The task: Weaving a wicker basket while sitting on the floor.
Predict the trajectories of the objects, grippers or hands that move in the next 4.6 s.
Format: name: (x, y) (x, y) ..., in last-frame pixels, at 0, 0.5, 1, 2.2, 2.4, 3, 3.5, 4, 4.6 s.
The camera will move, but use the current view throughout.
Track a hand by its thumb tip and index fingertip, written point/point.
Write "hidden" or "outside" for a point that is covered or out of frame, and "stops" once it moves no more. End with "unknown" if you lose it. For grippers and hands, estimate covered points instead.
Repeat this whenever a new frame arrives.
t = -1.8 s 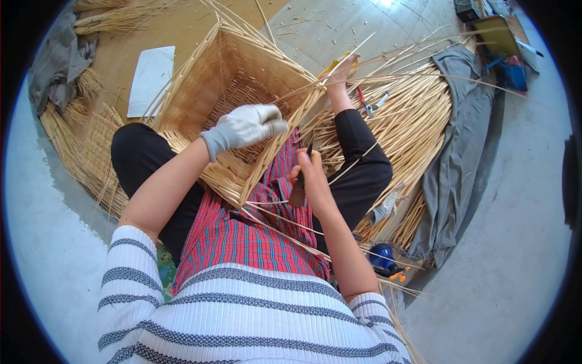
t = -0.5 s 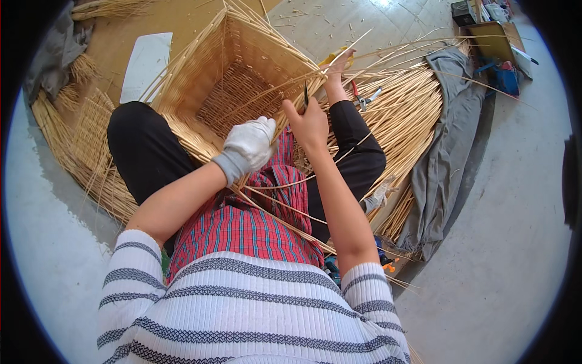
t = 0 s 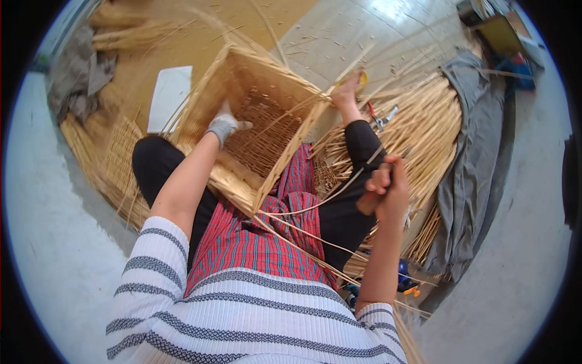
square wicker basket: (250, 127) (238, 129) (236, 132) (241, 119) (241, 119) (241, 119) (241, 119) (250, 124) (248, 121)
red and white pruning shears: (381, 117) (381, 117) (375, 119) (375, 183) (367, 187) (305, 217) (300, 198) (278, 189) (282, 183)
bunch of wicker strand ends: hidden (286, 101) hidden (175, 176) (246, 206) (235, 103) (340, 115) (340, 155) (344, 155)
left hand: (249, 130)/(223, 107) (258, 140)/(263, 111) (258, 107)/(263, 106) (159, 136)/(181, 136) (263, 217)/(270, 218) (251, 97)/(258, 97) (297, 129)/(310, 121) (288, 128)/(297, 123) (296, 128)/(302, 121)
right hand: (404, 160)/(389, 159) (389, 136)/(388, 127) (375, 122)/(375, 120) (363, 185)/(372, 167) (357, 188)/(370, 175) (324, 209)/(297, 215) (304, 182)/(288, 192) (272, 174)/(267, 188) (280, 172)/(271, 191)

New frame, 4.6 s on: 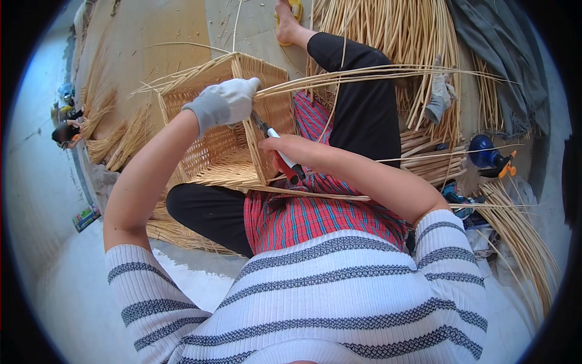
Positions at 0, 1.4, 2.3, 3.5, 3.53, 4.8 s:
square wicker basket: (227, 123) (226, 107) (226, 107) (218, 99) (224, 97) (213, 126)
red and white pruning shears: (277, 150) (292, 160) (290, 177) (296, 157) (308, 167) (223, 166)
bunch of wicker strand ends: (314, 81) (312, 95) (307, 108) (282, 139) (274, 118) (315, 110)
left hand: (248, 101)/(251, 89) (242, 120)/(263, 105) (291, 147)/(295, 134) (249, 155)/(238, 135) (241, 159)/(232, 142) (317, 85)/(324, 76)
right hand: (261, 145)/(272, 163) (275, 155)/(283, 168) (302, 205)/(305, 177) (296, 189)/(294, 164) (298, 195)/(293, 172) (215, 186)/(247, 160)

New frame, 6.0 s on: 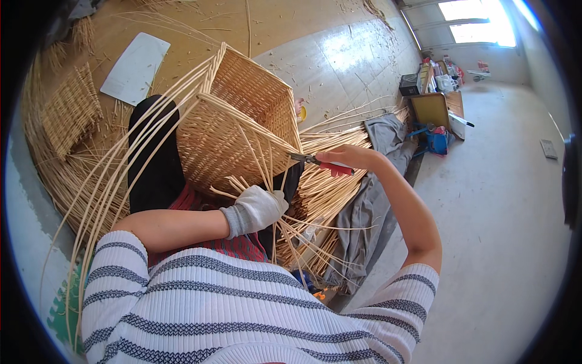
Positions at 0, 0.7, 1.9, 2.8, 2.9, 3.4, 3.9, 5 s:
square wicker basket: (238, 123) (238, 123) (238, 123) (238, 123) (238, 123) (238, 123) (238, 123) (213, 113)
red and white pruning shears: (323, 165) (298, 161) (267, 130) (244, 112) (246, 113) (328, 154) (288, 152) (255, 174)
bunch of wicker strand ends: (277, 217) (258, 221) (261, 218) (197, 166) (190, 160) hidden hidden hidden
bunch of wicker strand ends: (118, 159) (118, 159) (118, 159) (118, 159) (118, 159) (118, 159) (118, 159) (214, 194)
left hand: (272, 208)/(273, 205) (257, 217)/(256, 214) (254, 226)/(249, 223) (197, 164)/(195, 160) (186, 160)/(184, 156) unknown
right hand: (317, 154)/(329, 172) (293, 150)/(303, 171) (261, 115)/(275, 142) (236, 95)/(259, 125) (241, 99)/(263, 128) (348, 155)/(315, 163) (301, 148)/(280, 151) (268, 170)/(246, 173)

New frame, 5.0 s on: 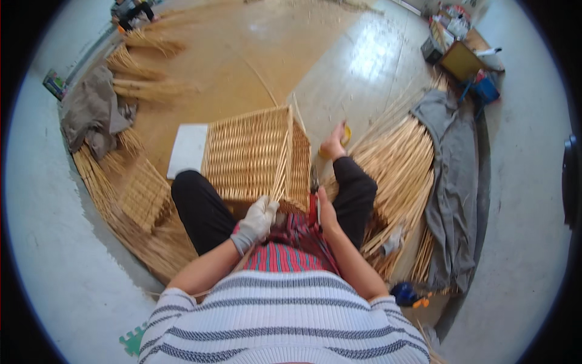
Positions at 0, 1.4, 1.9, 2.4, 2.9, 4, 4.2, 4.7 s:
square wicker basket: (257, 159) (276, 174) (276, 175) (275, 172) (277, 172) (281, 169) (281, 164) (248, 150)
red and white pruning shears: (315, 196) (312, 222) (317, 194) (320, 182) (327, 168) (347, 181) (344, 156) (282, 98)
bunch of wicker strand ends: (266, 217) (261, 186) (245, 157) (248, 116) (318, 77) (92, 131) hidden hidden
bunch of wicker strand ends: hidden (309, 83) (309, 83) (309, 83) (309, 83) (309, 83) (309, 83) (179, 73)
left hand: (277, 201)/(276, 209) (254, 215)/(246, 213) (239, 186)/(230, 178) (230, 143)/(231, 135) (263, 106)/(269, 97) (121, 144)/(124, 137) (142, 250)/(140, 236) (173, 200)/(168, 191)
right hand: (323, 188)/(307, 198) (315, 206)/(304, 229) (322, 183)/(306, 204) (327, 167)/(308, 185) (333, 156)/(314, 172) (345, 170)/(341, 173) (338, 144)/(331, 145) (259, 115)/(275, 104)

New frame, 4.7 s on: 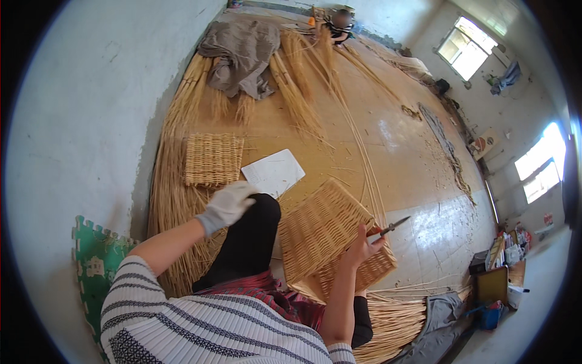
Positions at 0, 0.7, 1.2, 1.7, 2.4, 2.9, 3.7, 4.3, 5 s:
square wicker basket: (332, 238) (333, 254) (331, 255) (330, 255) (333, 257) (334, 258) (334, 258) (327, 255) (315, 263)
red and white pruning shears: (384, 232) (320, 310) (303, 312) (306, 311) (329, 310) (345, 306) (361, 323) (348, 303) (351, 300)
bunch of wicker strand ends: (359, 146) (254, 247) (296, 239) (309, 232) (362, 230) (394, 256) (270, 156) hidden hidden
left hand: (251, 206)/(254, 195) (315, 285)/(321, 278) (324, 271)/(327, 264) (326, 262)/(325, 260) (356, 240)/(349, 247) (391, 250)/(390, 251) (244, 158)/(248, 152) (337, 189)/(341, 178) (349, 215)/(346, 210)
right hand: (363, 227)/(376, 229) (315, 308)/(310, 300) (316, 307)/(285, 307) (318, 305)/(297, 307) (340, 306)/(322, 304) (356, 303)/(339, 298) (361, 313)/(358, 314) (348, 296)/(347, 298) (354, 295)/(345, 290)

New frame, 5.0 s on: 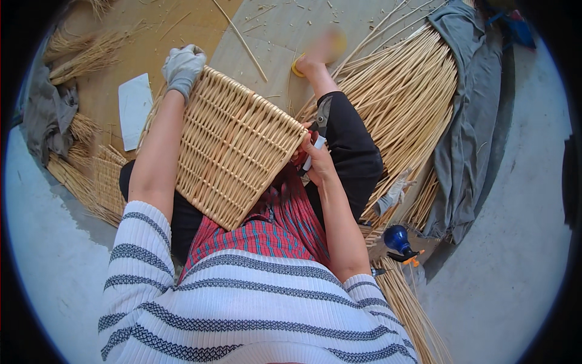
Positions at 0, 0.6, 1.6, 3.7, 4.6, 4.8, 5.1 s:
square wicker basket: (232, 146) (222, 138) (235, 119) (249, 151) (245, 171) (246, 171) hidden
red and white pruning shears: (316, 135) (306, 128) (391, 231) (323, 176) (301, 216) (298, 214) (303, 197)
left hand: (200, 53)/(195, 51) (162, 104)/(154, 107) (126, 150)/(131, 145) (125, 181)/(134, 176) (122, 187)/(132, 181) (122, 183)/(131, 176) unknown
right hand: (308, 133)/(299, 126) (295, 131)/(303, 122) (370, 234)/(378, 226) (345, 177)/(344, 165) (321, 208)/(311, 190) (313, 203)/(299, 188) (324, 196)/(323, 185)

